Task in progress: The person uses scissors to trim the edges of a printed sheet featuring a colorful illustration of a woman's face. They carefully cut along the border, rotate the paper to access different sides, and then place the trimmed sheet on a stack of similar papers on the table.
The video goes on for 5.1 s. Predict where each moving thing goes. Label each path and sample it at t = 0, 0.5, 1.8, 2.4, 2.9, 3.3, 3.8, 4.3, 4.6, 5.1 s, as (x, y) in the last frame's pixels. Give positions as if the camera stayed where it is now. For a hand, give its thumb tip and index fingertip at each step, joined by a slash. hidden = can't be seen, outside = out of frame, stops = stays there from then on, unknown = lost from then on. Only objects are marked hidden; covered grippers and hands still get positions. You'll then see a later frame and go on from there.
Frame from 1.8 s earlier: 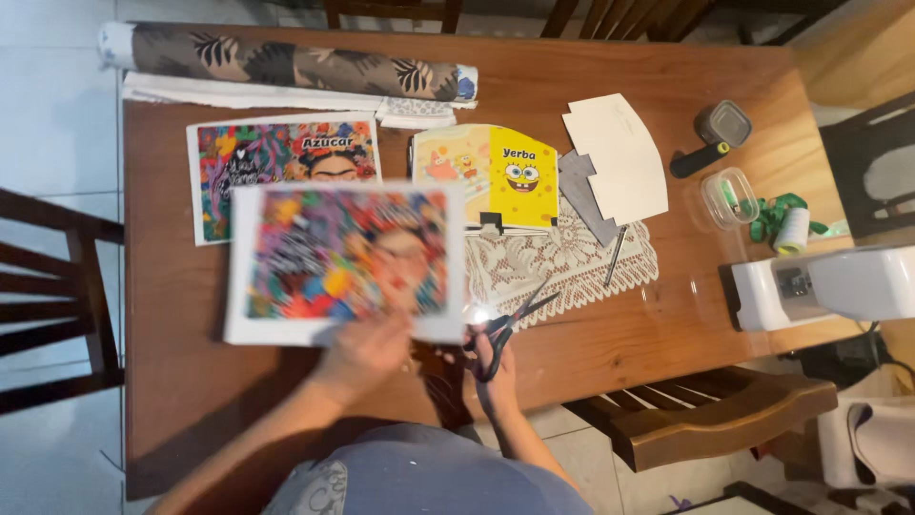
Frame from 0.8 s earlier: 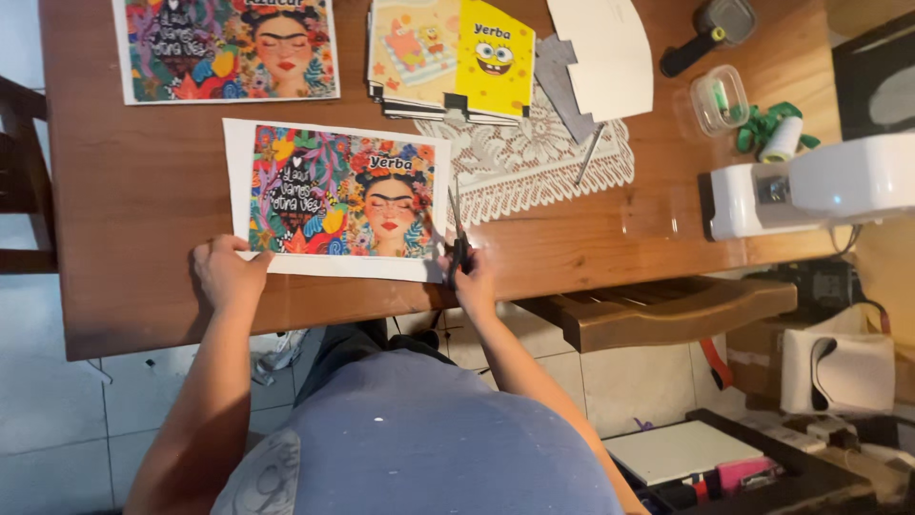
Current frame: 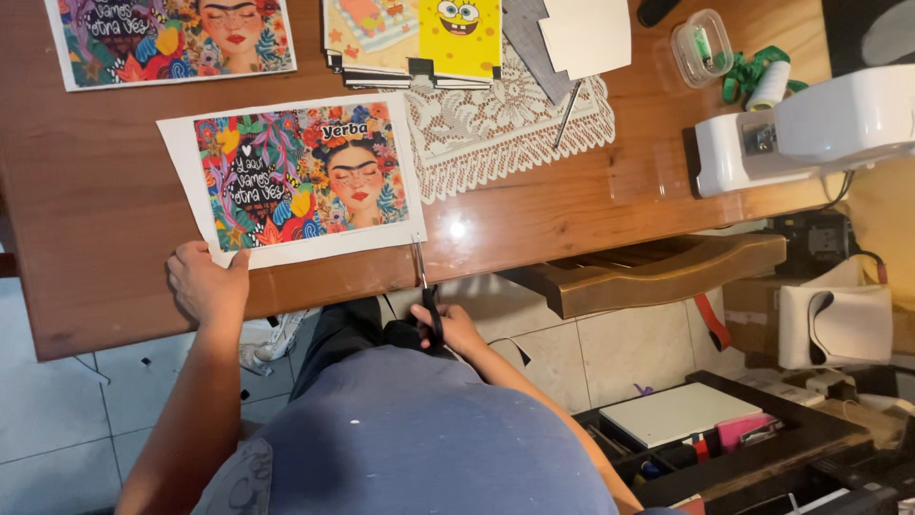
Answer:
colorful Frida "Yerba" printed sheet: (297, 179) (297, 180) (294, 187) (305, 195) (307, 205) (310, 219) (314, 227) (317, 236) (322, 237) (326, 238)
black-handled scissors: (427, 296) (424, 281) (420, 277) (420, 277) (421, 277) (421, 273) (424, 269) (426, 263) (429, 261) (433, 247)
left hand: (245, 258)/(203, 251) (243, 250)/(190, 247) (401, 229)/(410, 235) (393, 236)/(398, 242) (393, 252)/(399, 256) (397, 268)/(403, 269) (402, 280)/(405, 284) (404, 289)/(405, 292) (406, 290)/(404, 292) (409, 295)/(401, 297)
right hand: (410, 309)/(420, 326) (406, 290)/(418, 311) (406, 296)/(422, 319) (410, 295)/(416, 314) (402, 288)/(417, 314) (401, 282)/(416, 309) (403, 278)/(417, 303) (402, 267)/(416, 289) (412, 267)/(420, 287) (412, 257)/(425, 279)

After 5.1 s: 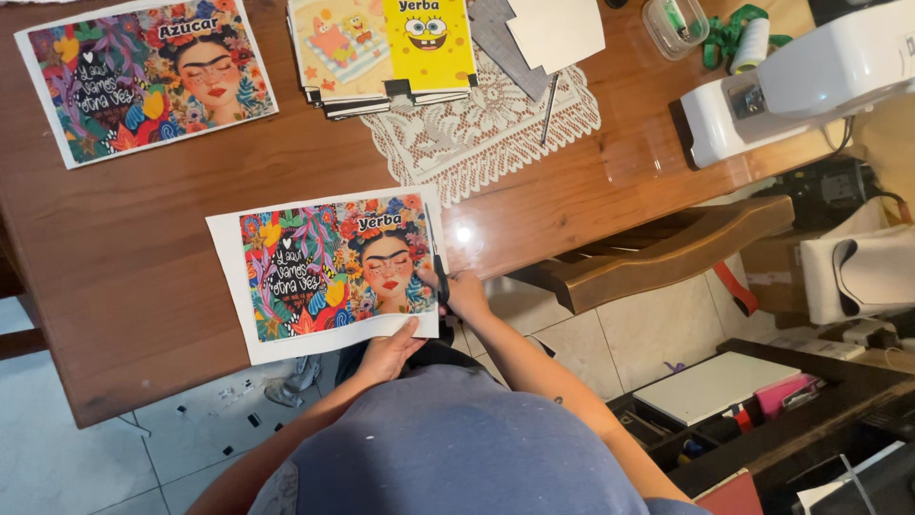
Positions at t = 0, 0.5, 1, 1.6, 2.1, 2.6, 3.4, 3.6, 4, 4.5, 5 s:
colorful Frida "Yerba" printed sheet: (332, 269) (330, 276) (323, 266) (308, 245) (315, 256) (318, 261) (325, 271) (324, 274) (321, 263) stops
black-handled scissors: (436, 262) (442, 270) (448, 275) (440, 290) (437, 293) (434, 291) (432, 293) (429, 293) (427, 295) (429, 301) (427, 293)
left hand: (420, 312)/(414, 315) (405, 333)/(395, 332) (378, 339)/(366, 327) (346, 318)/(340, 312) (349, 335)/(344, 318) (352, 336)/(347, 320) (352, 350)/(349, 331) (351, 353)/(349, 334) (368, 347)/(358, 353) (392, 266)/(348, 230) (386, 261)/(346, 230)
right hand: (417, 275)/(433, 294) (421, 279)/(441, 301) (434, 289)/(458, 304) (431, 312)/(455, 323) (431, 312)/(456, 322) (428, 311)/(453, 320) (423, 315)/(445, 323) (418, 314)/(443, 322) (425, 316)/(438, 327) (430, 321)/(440, 333) (423, 310)/(436, 323)

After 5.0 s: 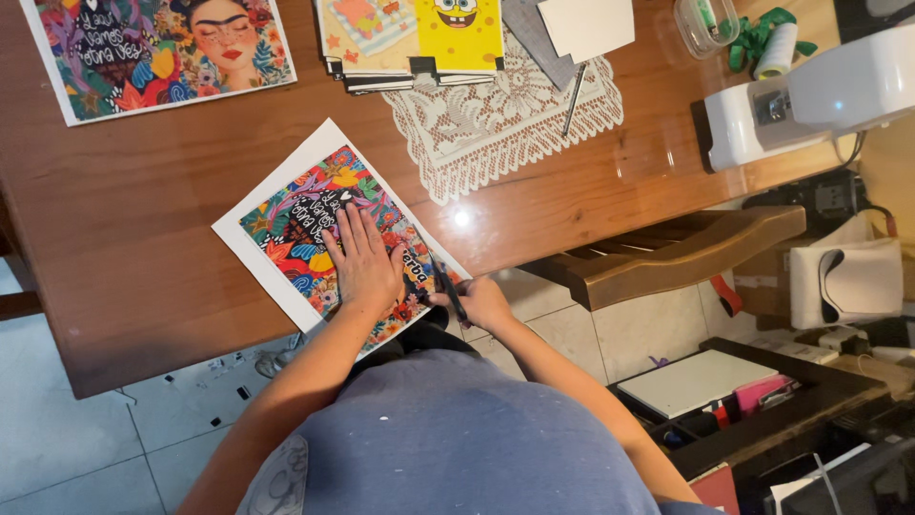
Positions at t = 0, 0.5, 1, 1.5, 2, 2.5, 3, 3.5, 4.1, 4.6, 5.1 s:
black-handled scissors: (443, 280) (440, 273) (439, 270) (438, 270) (437, 266) (434, 259) (433, 254) (430, 247) (420, 236) (415, 225) (409, 215)
left hand: (403, 245)/(365, 210) (403, 247)/(366, 211) (405, 251)/(372, 213) (406, 252)/(376, 215) (408, 257)/(380, 217) (411, 262)/(386, 220) (413, 270)/(393, 227) (413, 272)/(398, 229) (414, 273)/(399, 231) stops
right hand: (439, 297)/(450, 311) (426, 291)/(450, 305) (428, 289)/(447, 302) (426, 284)/(446, 297) (435, 278)/(446, 282) (428, 272)/(447, 291) (430, 263)/(448, 278) (424, 266)/(437, 275) (420, 253)/(433, 263) (412, 240)/(427, 256) (411, 230)/(424, 247)

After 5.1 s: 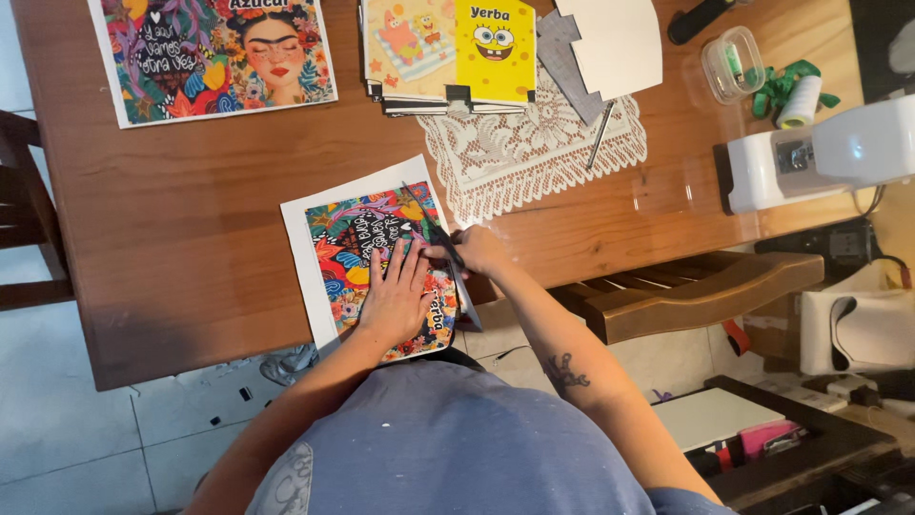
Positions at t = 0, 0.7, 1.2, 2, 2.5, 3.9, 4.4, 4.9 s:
colorful Frida "Yerba" printed sheet: (375, 263) (371, 261) (320, 237) (318, 238) (324, 242) (337, 265) (339, 270) (342, 275)
black-handled scissors: (436, 236) (452, 242) (452, 284) (456, 278) (449, 273) (438, 265) (437, 262) (436, 257)
left hand: (436, 295)/(426, 256) (421, 306)/(428, 263) (407, 243)/(390, 204) (405, 244)/(391, 205) (404, 252)/(394, 213) (415, 278)/(408, 239) (419, 286)/(413, 247) (422, 289)/(416, 250)
right hand: (437, 251)/(447, 268) (432, 256)/(455, 273) (433, 297)/(454, 309) (436, 290)/(464, 300) (440, 285)/(456, 302) (429, 274)/(439, 287) (430, 272)/(437, 281) (426, 266)/(433, 274)

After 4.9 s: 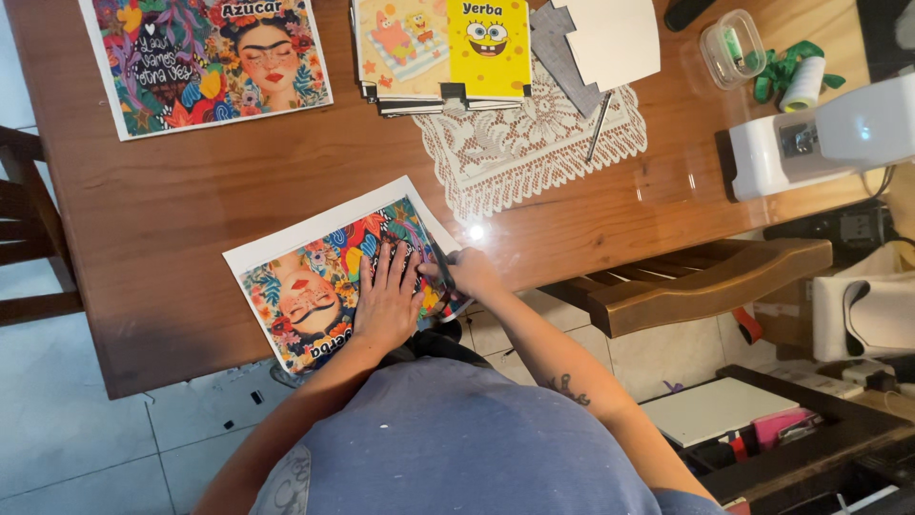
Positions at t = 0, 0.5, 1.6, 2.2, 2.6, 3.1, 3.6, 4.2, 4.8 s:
colorful Frida "Yerba" printed sheet: (345, 279) (343, 281) (342, 277) (337, 215) (336, 211) (336, 212) (339, 212) (346, 224) (354, 233)
black-handled scissors: (437, 257) (434, 248) (451, 240) (477, 305) (466, 299) (461, 289) (454, 285) stops
left hand: (424, 291)/(417, 252) (425, 295)/(418, 261) (423, 312)/(424, 267) (392, 249)/(383, 232) (392, 250)/(371, 213) (392, 253)/(371, 214) (392, 256)/(374, 217) (397, 264)/(382, 227) (402, 275)/(389, 236)
right hand: (428, 268)/(436, 274) (420, 260)/(432, 261) (449, 258)/(451, 269) (465, 329)/(487, 336) (450, 319)/(471, 325) (447, 309)/(474, 312) (437, 307)/(464, 313) (443, 303)/(461, 316) (453, 306)/(461, 319)

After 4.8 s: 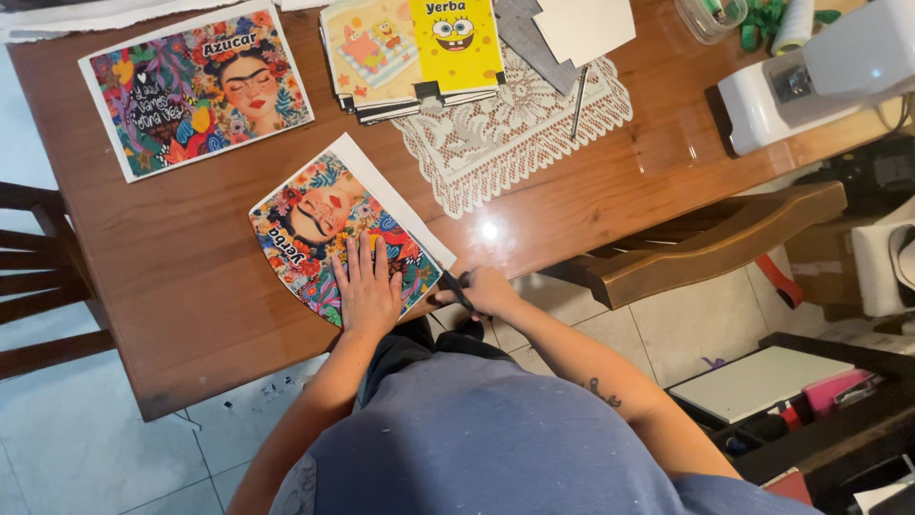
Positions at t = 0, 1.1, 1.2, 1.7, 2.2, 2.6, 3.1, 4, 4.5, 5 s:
colorful Frida "Yerba" printed sheet: (347, 237) (354, 249) (358, 249) stops
black-handled scissors: (449, 280) (444, 277) (439, 271) (435, 264) (431, 259) (426, 254) (425, 247) (415, 247) (406, 237) (398, 228)
left hand: (399, 272)/(382, 236) (410, 288)/(396, 252) (412, 290)/(400, 254) (417, 291)/(404, 255) (418, 291)/(406, 256) (418, 291)/(406, 256) (429, 292)/(405, 256) (453, 300)/(437, 272) (451, 301)/(435, 272) (454, 303)/(442, 265)
right hand: (450, 295)/(461, 307) (431, 298)/(454, 304) (425, 293)/(451, 299) (429, 283)/(436, 282) (420, 270)/(430, 275) (416, 266)/(425, 269) (421, 269)/(429, 273) (410, 245)/(420, 270) (394, 245)/(406, 245) (376, 239)/(417, 238)

